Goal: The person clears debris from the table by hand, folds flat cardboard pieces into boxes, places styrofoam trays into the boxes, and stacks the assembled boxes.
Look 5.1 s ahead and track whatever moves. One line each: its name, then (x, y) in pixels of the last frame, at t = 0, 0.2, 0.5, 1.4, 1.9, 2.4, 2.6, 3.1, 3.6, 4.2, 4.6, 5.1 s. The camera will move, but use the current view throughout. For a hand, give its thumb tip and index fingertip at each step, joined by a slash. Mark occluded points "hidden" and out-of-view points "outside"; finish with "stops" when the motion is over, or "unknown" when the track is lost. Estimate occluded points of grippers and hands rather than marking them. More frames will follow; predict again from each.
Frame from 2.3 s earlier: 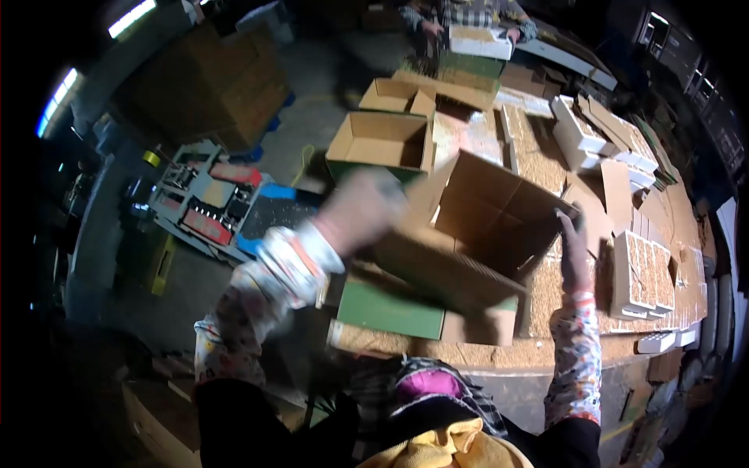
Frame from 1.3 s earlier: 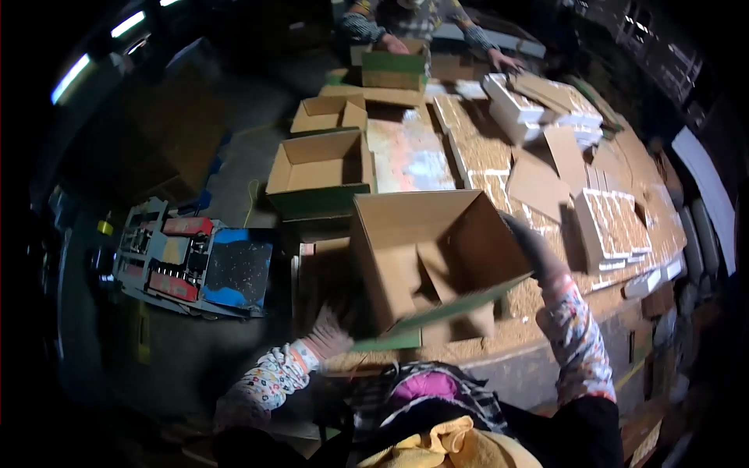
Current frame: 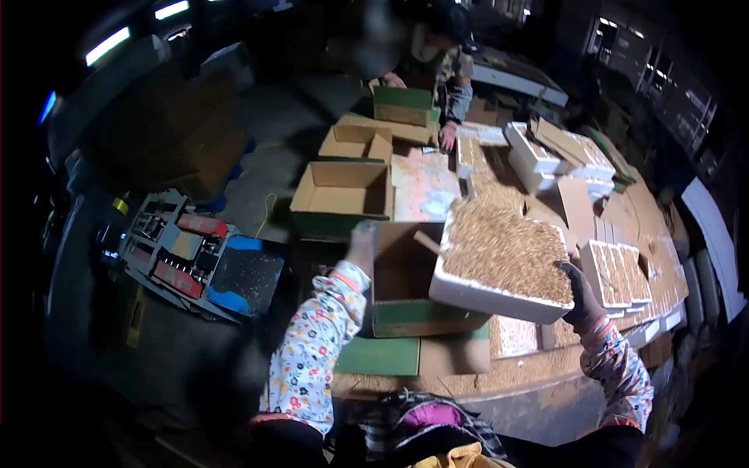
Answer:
green and brown cardboard box: (415, 278) (438, 321) (420, 294) (434, 288) (439, 282) (439, 282) (439, 282) (439, 282) (423, 290) (388, 173) (334, 184) (334, 184)
green and brown cardboard box: (410, 351) (410, 351) (410, 351) (410, 351) (410, 351) (410, 351) (410, 351) (410, 351) (410, 351) (410, 351) (410, 351) (423, 289)
styrofoam tray filled with husks: (503, 260) (441, 264) (434, 280) (438, 297) (438, 297) (438, 297) (438, 297) hidden hidden hidden hidden hidden
flat cardboard sheet: (547, 220) (547, 220) (547, 220) (536, 212) (494, 193) (508, 256) (440, 280) (430, 274) (420, 291) hidden hidden hidden
flat cardboard sheet: hidden hidden hidden hidden hidden (560, 215) (563, 242) stops
left hand: (373, 224)/(376, 224) (384, 225)/(390, 223) (378, 249)/(377, 236) (396, 247)/(380, 224) (480, 219)/(472, 213) (457, 266)/(483, 250) (436, 311)/(434, 305) (418, 317)/(415, 274) (395, 285)/(383, 276) (290, 237)/(292, 231) (341, 271)/(318, 271) (304, 242)/(318, 236)
right hand: (550, 285)/(549, 268) (498, 251)/(490, 249) (481, 274)/(496, 247) (553, 220)/(555, 218) (529, 214)/(526, 203) (551, 209)/(567, 194) (486, 271)/(485, 237) (443, 308)/(434, 284) (466, 278)/(463, 273) (432, 179)/(425, 183) (462, 255)/(481, 251) (522, 255)/(536, 244)

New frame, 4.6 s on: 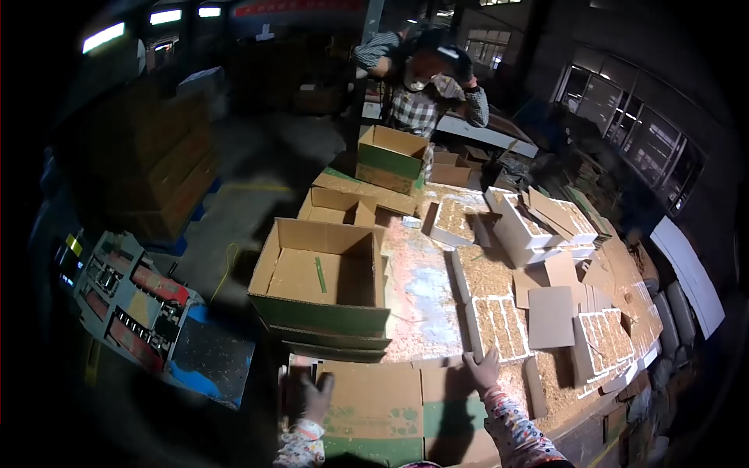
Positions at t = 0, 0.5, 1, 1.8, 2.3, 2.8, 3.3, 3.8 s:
green and brown cardboard box: (404, 415) (454, 425) (451, 409) (481, 414) (433, 401) (419, 391) (424, 412) (415, 401)
styrofoam tray filled with husks: (602, 343) (602, 343) (602, 343) (602, 343) (601, 343) (571, 359) (427, 385) (426, 397)
left hand: (333, 378)/(303, 372) (309, 384)/(325, 373) (467, 466)/(446, 444) (377, 461)/(380, 439) (394, 384)/(392, 356) (373, 359)/(372, 349) (380, 358)/(372, 338) (393, 373)/(380, 344)
right hand: (464, 354)/(482, 344) (550, 376)/(558, 358) (462, 377)/(493, 329) (547, 380)/(518, 374) (599, 367)/(590, 364) (590, 401)/(587, 387) (479, 396)/(477, 400) (556, 345)/(558, 333)

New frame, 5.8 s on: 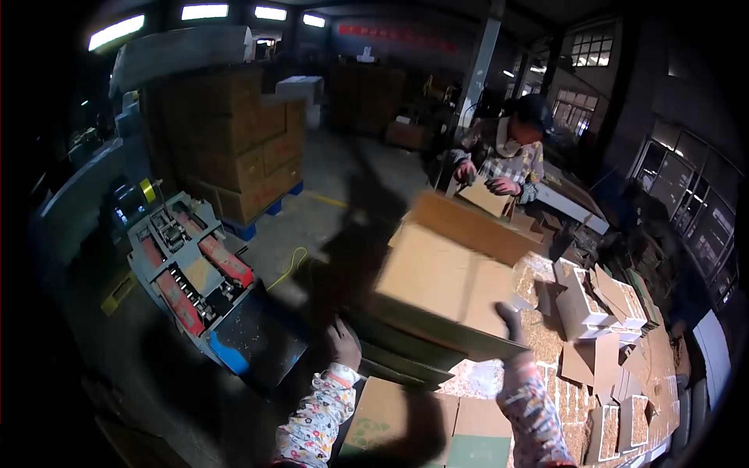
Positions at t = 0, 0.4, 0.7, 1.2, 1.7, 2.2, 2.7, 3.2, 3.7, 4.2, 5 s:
green and brown cardboard box: (447, 287) (411, 277) stops
green and brown cardboard box: (427, 431) (427, 431) (427, 431) (427, 431) (427, 431) (427, 431) (427, 431) (427, 431) (427, 431) (427, 431) (484, 423)
left hand: (338, 335)/(336, 317) (302, 298)/(297, 284) (426, 428)/(427, 382) (432, 462)/(433, 436) outside outside outside outside outside/(351, 461) (374, 424)/(340, 392) (425, 402)/(419, 391)
right hand: (502, 305)/(490, 300) (531, 313)/(538, 296) unknown

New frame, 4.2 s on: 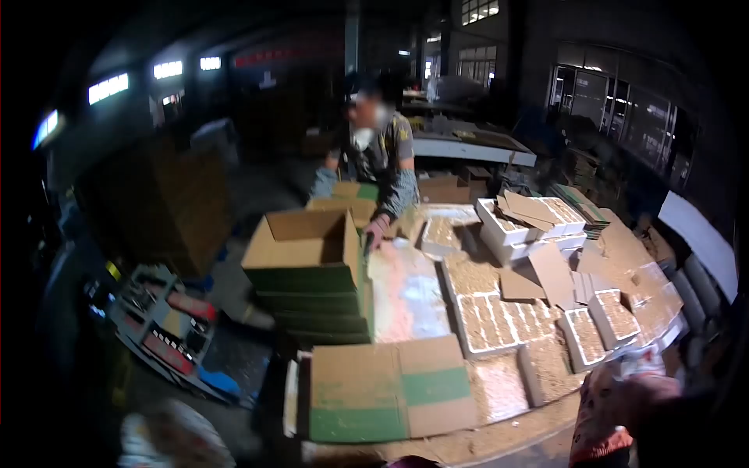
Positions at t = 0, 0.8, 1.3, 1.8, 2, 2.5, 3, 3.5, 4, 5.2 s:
green and brown cardboard box: (392, 390) (407, 351) (427, 368) (412, 380) (426, 365) (414, 367) (383, 370) (391, 361) (422, 386) (418, 349)
styrofoam tray filled with husks: (616, 317) (616, 317) (616, 317) (616, 317) (616, 317) (616, 317) (614, 317) (588, 315) (434, 325) (417, 355)
flat cardboard sheet: (520, 284) (520, 284) (520, 284) (520, 284) (520, 284) (520, 284) (520, 284) (520, 284) (520, 284) (471, 271)
left hand: (295, 363)/(269, 347) (317, 331)/(312, 325) (419, 415)/(414, 393) (365, 367)/(366, 364) (364, 410)/(356, 383) (389, 342)/(384, 334) (341, 359)/(331, 356) (346, 346)/(348, 341) (350, 321)/(365, 316) (369, 325)/(349, 300)
right hand: (560, 355)/(552, 317) (501, 318)/(507, 313) (450, 340)/(479, 310) (469, 369)/(469, 350) (496, 328)/(469, 332) (469, 384)/(471, 363) (621, 330)/(613, 330) (605, 333)/(590, 332) (484, 324)/(478, 324) (516, 283)/(511, 280)

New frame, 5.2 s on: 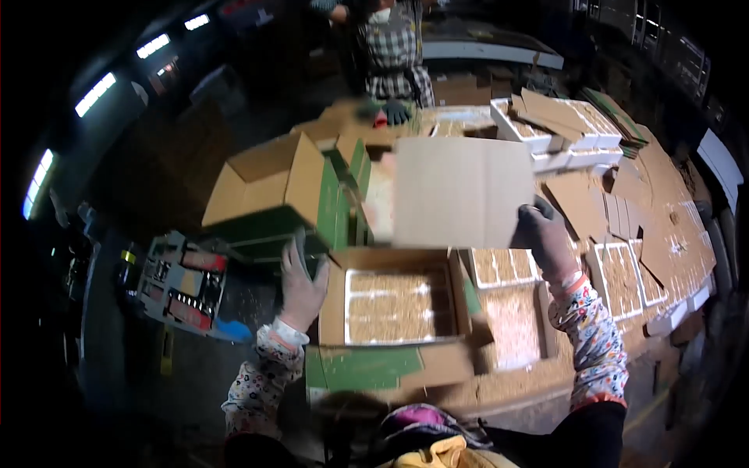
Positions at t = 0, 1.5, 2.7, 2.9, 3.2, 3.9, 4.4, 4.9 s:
green and brown cardboard box: (392, 298) (307, 115) (257, 166) stops
green and brown cardboard box: (392, 365) (392, 365) (376, 313) (390, 338) (388, 334) (382, 333) (388, 337) (389, 334)
styrofoam tray filled with husks: (559, 322) (559, 322) (559, 322) (559, 322) (559, 322) (559, 322) (566, 311) (534, 298)
flat cardboard sheet: (463, 193) (281, 119) (243, 166) stops
left hand: (330, 272)/(305, 245) (237, 233)/(231, 227) (305, 289)/(298, 281) (378, 393)/(385, 365) (354, 341)/(329, 303) (304, 322)/(295, 296) (333, 306)/(335, 297) (323, 297)/(323, 289)
right hand: (526, 213)/(519, 207) (372, 143)/(370, 137) (485, 269)/(478, 255) (419, 288)/(454, 247) (438, 266)/(442, 264) (425, 331)/(447, 308) (577, 344)/(580, 339) (544, 365)/(555, 345)

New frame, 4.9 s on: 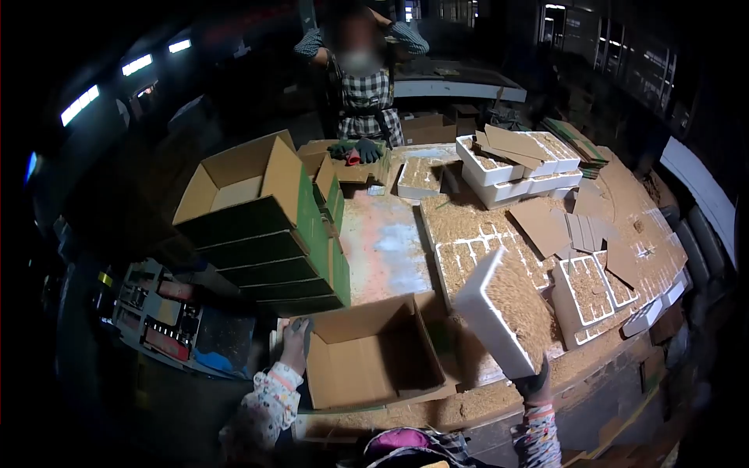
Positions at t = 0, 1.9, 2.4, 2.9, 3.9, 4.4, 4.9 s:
green and brown cardboard box: (372, 355) (380, 353) (380, 353) (380, 353) (383, 349) (396, 144) (257, 167)
styrofoam tray filled with husks: (506, 310) (376, 354) (376, 354) hidden hidden hidden hidden
flat cardboard sheet: (541, 225) hidden hidden (401, 330) (375, 348) hidden hidden
left hand: (307, 321)/(307, 313) (364, 320)/(339, 280) (340, 458)/(323, 440) (372, 364)/(400, 353) (349, 350)/(341, 343) (198, 241)/(191, 237) (216, 283)/(208, 277)
right hand: (524, 368)/(531, 350) (471, 278)/(464, 267) (437, 254)/(432, 263) (504, 327)/(510, 303) (416, 337)/(425, 322) (439, 188)/(436, 174) (363, 238)/(372, 227)

